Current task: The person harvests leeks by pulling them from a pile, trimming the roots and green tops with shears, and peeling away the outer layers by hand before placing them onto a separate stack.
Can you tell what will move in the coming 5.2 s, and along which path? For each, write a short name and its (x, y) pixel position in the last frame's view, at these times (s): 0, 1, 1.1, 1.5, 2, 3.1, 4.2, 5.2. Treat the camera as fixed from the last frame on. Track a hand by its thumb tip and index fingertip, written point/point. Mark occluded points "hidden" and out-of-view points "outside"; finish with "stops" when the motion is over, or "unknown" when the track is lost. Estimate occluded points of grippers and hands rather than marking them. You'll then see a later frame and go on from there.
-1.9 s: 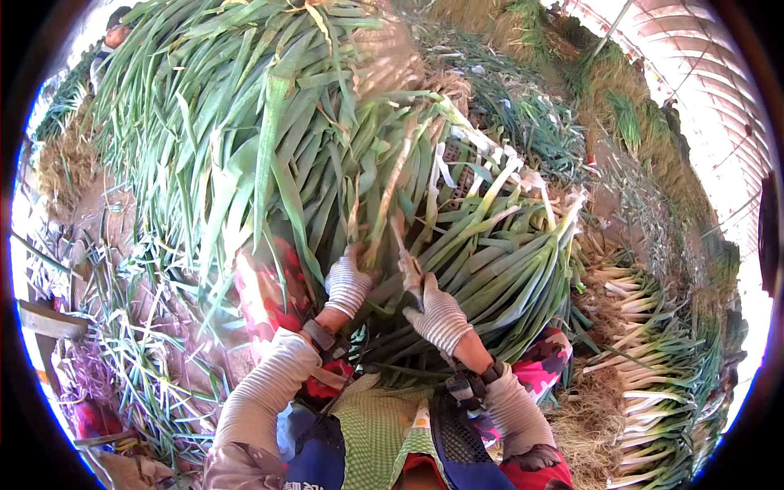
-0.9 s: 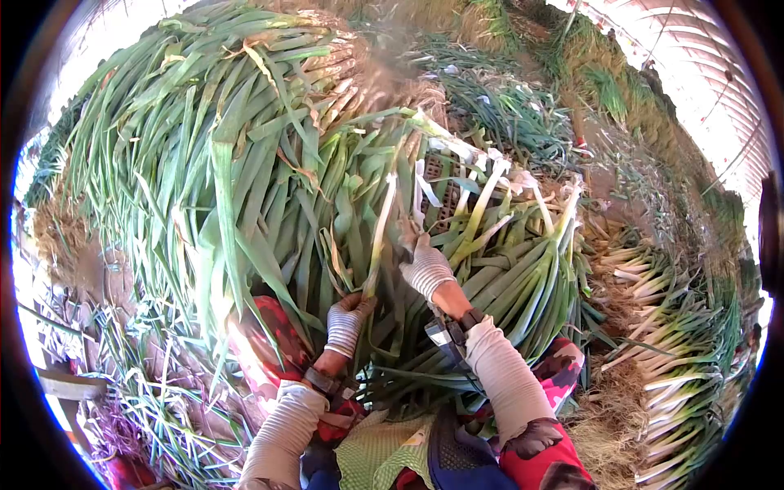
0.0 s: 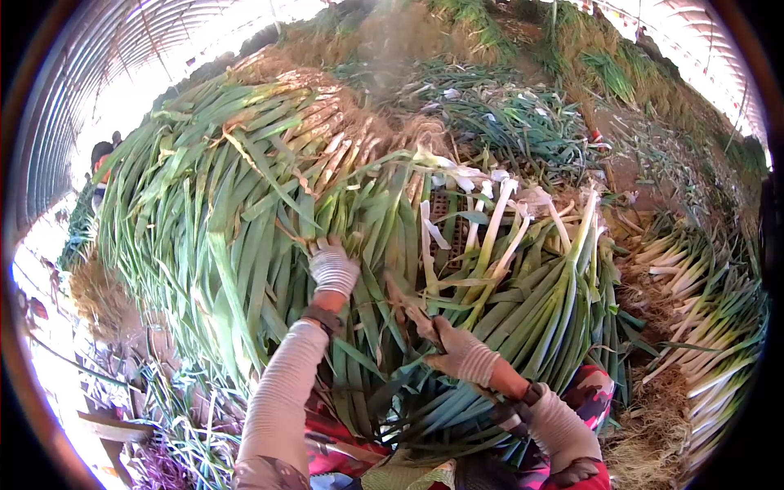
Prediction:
metal air peeling gun with hose: (416, 317) (452, 289) (450, 293) (475, 318) (448, 372) (451, 325) (487, 284) (442, 289)
small bunch of leafy leeks: (374, 227) (394, 226) (395, 235) (399, 229) (412, 306) (420, 283) (454, 328) (495, 279)
left hand: (353, 260)/(334, 239) (387, 267)/(370, 260) (385, 285)/(369, 275) (405, 243)/(403, 234) (427, 350)/(407, 324) (423, 349)/(403, 322) (454, 404)/(434, 352) (407, 264)/(383, 238)
right hand: (429, 360)/(436, 326) (448, 325)/(463, 294) (445, 336)/(462, 301) (462, 352)/(485, 310) (449, 412)/(469, 381) (448, 359)/(469, 333) (484, 309)/(493, 290) (443, 317)/(460, 299)

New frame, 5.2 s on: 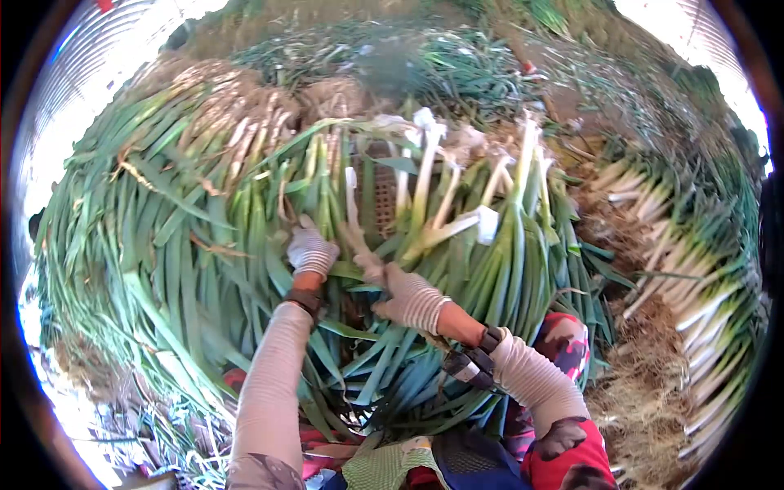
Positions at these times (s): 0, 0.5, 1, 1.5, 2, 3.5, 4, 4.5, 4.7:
metal air peeling gun with hose: (371, 267) (393, 270) (387, 264) (400, 215) (394, 238) (443, 198) (439, 203) (439, 215) (454, 206)
pair of white-stemmed leeks: (325, 190) (333, 221) (348, 208) (352, 184) (390, 205) (387, 216) stops
bunch of long rooted leeks: hidden hidden hidden hidden hidden (369, 216) (290, 169) (269, 123) (318, 225)
left hand: (334, 243)/(303, 221) (342, 302)/(319, 286) (363, 308)/(342, 288) (348, 223)/(329, 201) (377, 246)/(367, 241) (377, 160)/(359, 136) (297, 71)/(298, 65) outside (309, 139)/(302, 132)
right hand: (378, 298)/(394, 272) (392, 310)/(411, 279) (389, 294)/(408, 267) (394, 250)/(409, 227) (395, 273)/(409, 247) (437, 227)/(451, 204) (434, 233)/(453, 211) (433, 244)/(452, 221) (447, 236)/(468, 215)

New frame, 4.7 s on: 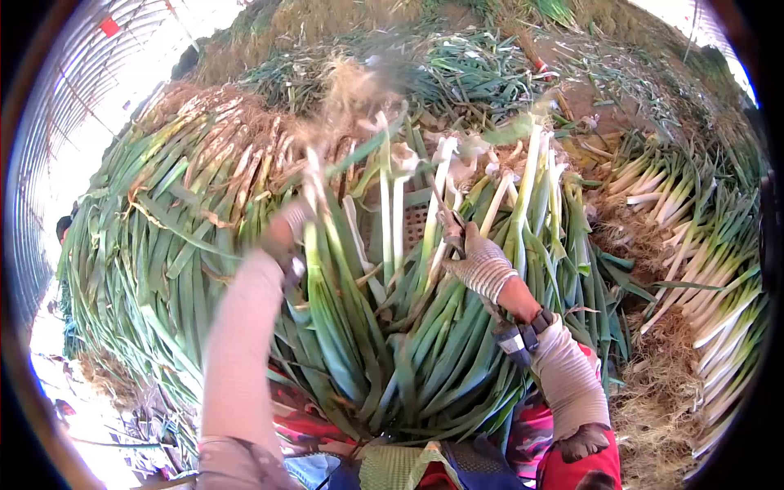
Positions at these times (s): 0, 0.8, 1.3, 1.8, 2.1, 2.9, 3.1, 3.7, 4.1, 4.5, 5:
metal air peeling gun with hose: (452, 230) (315, 262) (302, 255) (329, 256) (349, 267) (364, 273) (359, 266) (276, 205) (222, 223) (205, 264) (96, 279)
pair of white-stemmed leeks: (392, 251) (392, 251) (411, 224) (469, 192) (460, 175) hidden hidden hidden hidden hidden hidden
bunch of long rooted leeks: (322, 251) (312, 221) (312, 221) (312, 221) (312, 221) (312, 221) (312, 221) hidden hidden hidden hidden
thick leek with brown skin: hidden hidden hidden hidden (333, 174) (369, 184) (370, 174) (242, 182) (222, 208) (303, 230) (93, 228)
thin leek with roots: hidden hidden hidden hidden hidden hidden hidden (297, 206) (380, 118) (517, 95) (484, 88)
left hand: (305, 168)/(299, 161) (342, 288)/(360, 262) (330, 275)/(330, 256) (359, 279)/(353, 265) (371, 292)/(365, 287) (381, 298)/(375, 298) (378, 295)/(375, 288) (304, 240)/(293, 217) (250, 268)/(254, 228) (242, 341)/(260, 307) (116, 304)/(136, 288)
right hand: (444, 263)/(468, 239) (311, 284)/(324, 238) (386, 174)/(421, 149) (480, 118)/(500, 110) (384, 167)/(391, 144) (440, 134)/(450, 133) (437, 120)/(450, 117) (283, 37)/(277, 23) outside outside unknown

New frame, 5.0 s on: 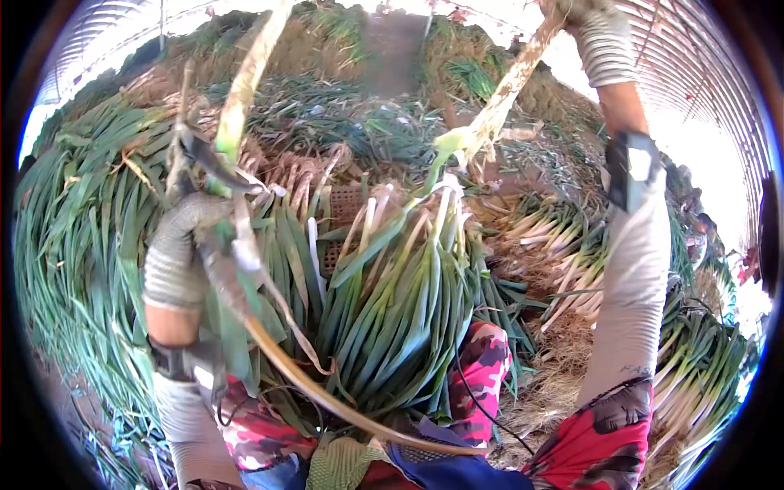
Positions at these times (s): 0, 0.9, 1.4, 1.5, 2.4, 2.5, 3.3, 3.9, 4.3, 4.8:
metal air peeling gun with hose: (187, 171) (255, 250) (252, 252) (253, 251) (406, 282) (411, 284) (366, 294) (336, 297) (343, 322) (351, 330)
thick leek with brown skin: (230, 129) (273, 249) (268, 245) (269, 244) (282, 263) stops
thin leek with roots: (456, 145) (354, 264) (361, 36) (348, 31) hidden hidden (305, 229) (315, 279) stops
left hand: (213, 196)/(226, 195) (280, 270)/(270, 264) (278, 269)/(270, 266) (279, 269)/(271, 267) (410, 308)/(408, 282) (367, 299)/(361, 286) (314, 258)/(315, 262) (330, 299)/(318, 291) (325, 299)/(323, 294) (320, 295)/(324, 291)
right hand: outside (353, 237)/(365, 234) (367, 34)/(376, 37) (357, 55)/(368, 53) (394, 314)/(407, 275) (397, 312)/(419, 272) (363, 328)/(382, 299) (334, 321)/(356, 299) (345, 350)/(367, 326) (355, 358)/(376, 336)

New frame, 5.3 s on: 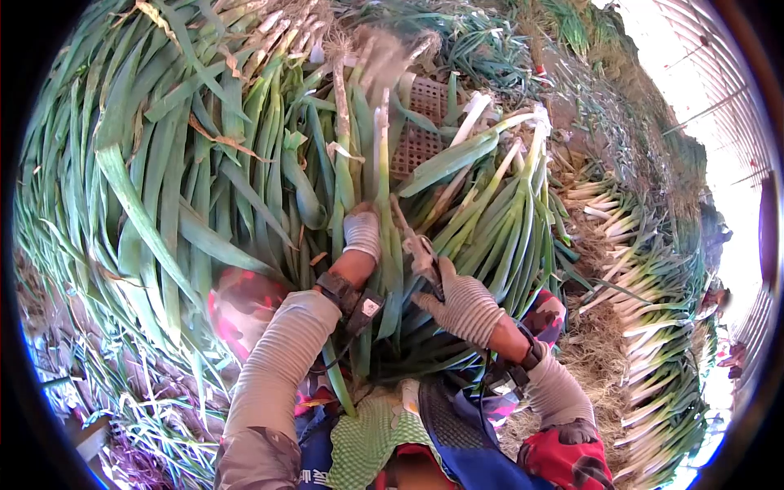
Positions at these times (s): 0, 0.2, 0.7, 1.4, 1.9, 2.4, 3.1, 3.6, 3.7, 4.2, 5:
metal air peeling gun with hose: (423, 257) (423, 273) (412, 217) (401, 165) (427, 217) (523, 276) (531, 214) (426, 184) (406, 209) (423, 248) (392, 261)
thick leek with brown skin: (343, 162) (343, 162) (343, 162) (343, 162) (343, 162) (343, 162) (343, 162) (343, 162) (351, 139) (359, 153) (342, 173)
thin leek with roots: (382, 184) (381, 182) (382, 189) (383, 164) (383, 179) (506, 225) (523, 173) hidden hidden hidden hidden
left hand: (373, 202)/(375, 199) (374, 208)/(380, 205) (370, 205)/(379, 213) (367, 201)/(380, 208) (374, 197)/(386, 203) (483, 253)/(480, 255) (462, 218)/(451, 191) (459, 271)/(448, 250) (405, 245)/(398, 222) (373, 236)/(371, 200) (353, 237)/(354, 218)
right hand: (417, 299)/(442, 268) (422, 313)/(449, 289) (405, 247)/(431, 226) (395, 187)/(423, 172) (426, 257)/(445, 224) (506, 312)/(531, 289) (516, 240)/(529, 226) (419, 216)/(444, 198) (406, 240)/(424, 216) (420, 287)/(437, 253) (390, 304)/(420, 271)

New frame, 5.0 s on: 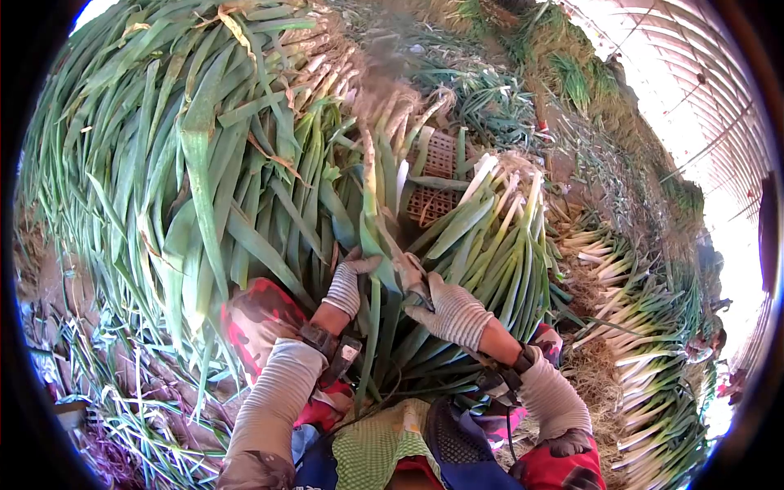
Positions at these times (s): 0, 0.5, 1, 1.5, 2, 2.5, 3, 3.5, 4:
metal air peeling gun with hose: (412, 277) (392, 217) (373, 170) (478, 262) (481, 231) (424, 219) (432, 230) (424, 283) (393, 214)
thick leek with brown skin: (370, 206) (371, 195) (369, 193) (419, 215) (488, 223) (488, 223) (488, 223) (488, 223) hidden
pair of green leeks: hidden hidden hidden hidden (379, 148) (379, 148) (384, 160) (380, 198) (375, 193)
left hand: (378, 258)/(378, 243) (358, 239)/(369, 243) (354, 247)/(343, 239) (443, 286)/(441, 267) (465, 269)/(458, 254) (368, 164)/(345, 147) (369, 211)/(353, 205) (398, 287)/(370, 268) (404, 295)/(364, 265)
right hand: (408, 312)/(434, 289) (389, 240)/(413, 225) (372, 184)/(387, 177) (473, 292)/(481, 266) (476, 252)/(487, 229) (415, 231)/(429, 218) (426, 253)/(442, 235) (425, 314)/(447, 292) (393, 237)/(411, 218)

